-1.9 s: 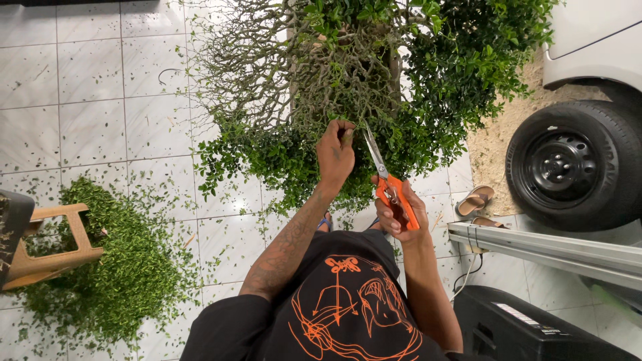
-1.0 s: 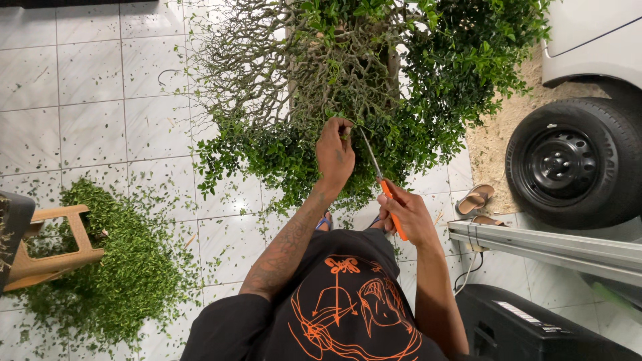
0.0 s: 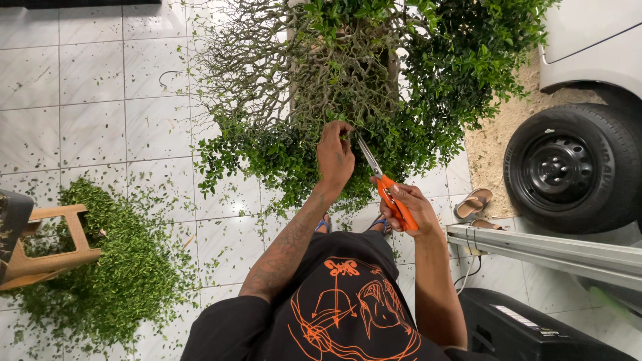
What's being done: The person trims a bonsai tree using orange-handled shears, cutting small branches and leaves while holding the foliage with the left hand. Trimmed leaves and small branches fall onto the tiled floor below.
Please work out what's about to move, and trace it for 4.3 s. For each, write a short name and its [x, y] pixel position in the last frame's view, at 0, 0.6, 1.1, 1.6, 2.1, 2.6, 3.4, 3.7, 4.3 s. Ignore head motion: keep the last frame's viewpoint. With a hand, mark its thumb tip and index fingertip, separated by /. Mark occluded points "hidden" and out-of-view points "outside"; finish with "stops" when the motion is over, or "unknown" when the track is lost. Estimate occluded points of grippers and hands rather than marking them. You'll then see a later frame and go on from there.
orange-handled shears: [384, 183] [394, 215] [406, 212] [401, 192] [383, 171] [373, 164] [370, 165] [371, 165] [378, 161]
left hand: [343, 138]/[351, 129] [359, 128]/[352, 124] [361, 138]/[360, 143] [361, 143]/[343, 121] [339, 130]/[339, 121] [336, 129]/[343, 124] [335, 126]/[341, 117] stops
right hand: [393, 185]/[374, 188] [403, 222]/[382, 218] [416, 225]/[396, 212] [392, 211]/[405, 185] [376, 192]/[388, 164] [366, 182]/[375, 153] [357, 184]/[371, 157] [360, 183]/[373, 157] [379, 180]/[385, 151]

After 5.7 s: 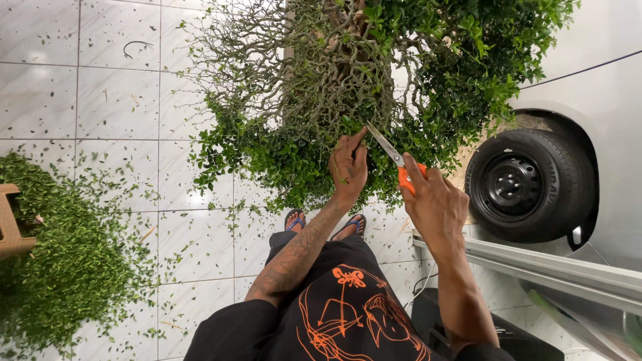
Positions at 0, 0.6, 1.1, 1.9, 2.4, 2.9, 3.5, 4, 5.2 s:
orange-handled shears: [403, 167] [397, 183] [386, 182] [381, 177] [392, 195] [394, 197] [399, 205] [398, 196] [397, 196]
left hand: [358, 145]/[362, 129] [355, 138]/[361, 128] [355, 136]/[362, 130] [356, 139]/[363, 132] [356, 135]/[364, 128] [357, 136]/[366, 127] [366, 138]/[371, 139] [365, 138]/[369, 140] [374, 144]/[375, 152]
right hand: [404, 184]/[408, 157] [384, 203]/[401, 177] [373, 198]/[390, 172] [368, 194]/[385, 168] [385, 210]/[396, 191] [383, 217]/[399, 193] [407, 220]/[390, 205] [407, 202]/[386, 206] [395, 210]/[388, 197]

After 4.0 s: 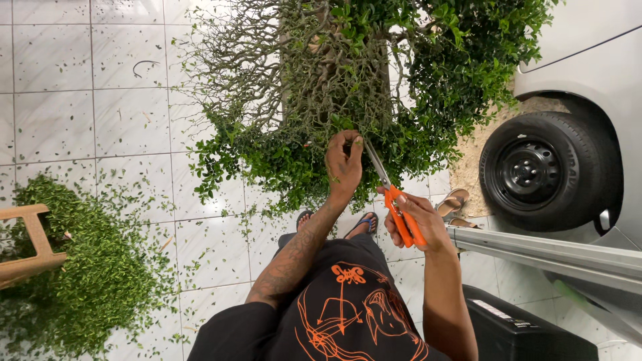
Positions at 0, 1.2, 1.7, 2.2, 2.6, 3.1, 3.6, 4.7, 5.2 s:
left hand: [354, 136]/[358, 138] [362, 141]/[364, 149] [363, 136]/[366, 139] [362, 137]/[367, 144] [368, 145]/[358, 141] [365, 142]/[367, 139] [365, 143]/[368, 139] [357, 148]/[360, 139] [367, 146]/[368, 137]
right hand: [398, 196]/[380, 202] [389, 206]/[383, 192] [385, 204]/[388, 188] [391, 205]/[394, 188] [395, 213]/[390, 197] [374, 210]/[389, 184] [373, 204]/[387, 180] [372, 214]/[384, 194] [372, 215]/[385, 198]

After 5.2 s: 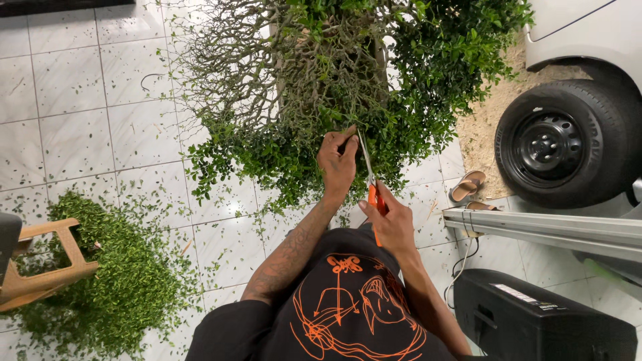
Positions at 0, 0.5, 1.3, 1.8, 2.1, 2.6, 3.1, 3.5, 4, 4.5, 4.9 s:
right hand: [363, 205]/[377, 187] [363, 194]/[380, 173] [371, 196]/[370, 182] [371, 193]/[370, 178] [373, 194]/[370, 177] [398, 180]/[368, 188] [395, 175]/[363, 177] [397, 174]/[363, 176] [396, 174]/[363, 177] [394, 178]/[365, 180] [402, 182]/[370, 179]

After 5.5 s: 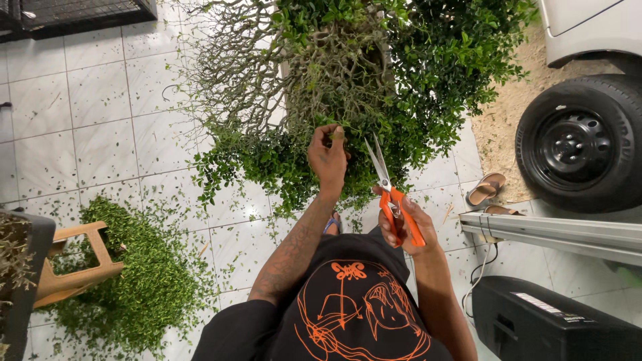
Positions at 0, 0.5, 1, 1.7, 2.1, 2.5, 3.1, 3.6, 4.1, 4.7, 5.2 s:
orange-handled shears: [388, 192] [387, 195] [383, 201] [365, 186] [364, 185] [365, 188] [369, 184] [369, 186] stops
left hand: [336, 130]/[340, 129] [335, 133]/[338, 132] [332, 146]/[331, 135] [329, 144]/[334, 140] [331, 144]/[335, 139] [330, 148]/[333, 140] [331, 149]/[333, 141] [327, 152]/[332, 143] stops
right hand: [407, 196]/[375, 192] [402, 200]/[373, 197] [380, 219]/[382, 191] [356, 205]/[369, 179] [356, 203]/[370, 177] [357, 206]/[370, 177] [362, 201]/[373, 172] [362, 208]/[374, 177] stops

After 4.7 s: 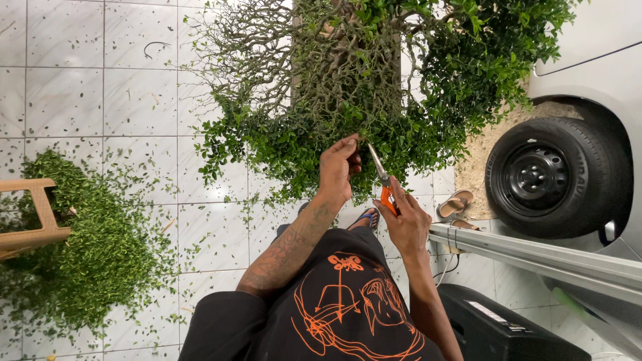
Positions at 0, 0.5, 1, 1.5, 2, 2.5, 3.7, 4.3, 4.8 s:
orange-handled shears: [385, 185] [389, 189] [392, 187] [397, 188] [397, 181] [399, 198] [386, 200] [388, 198] [393, 216]
left hand: [354, 143]/[357, 139] [356, 146]/[360, 140] [358, 149]/[359, 146] [357, 150]/[359, 147] [358, 148]/[360, 147] [360, 151]/[360, 146] [356, 151]/[360, 149] [360, 156]/[363, 152] [357, 164]/[354, 147]
right hand: [376, 203]/[392, 178] [379, 207]/[395, 180] [386, 205]/[398, 179] [391, 208]/[402, 181] [400, 201]/[402, 175] [389, 219]/[406, 192] [385, 217]/[383, 200] [388, 213]/[387, 196] [397, 238]/[393, 214]

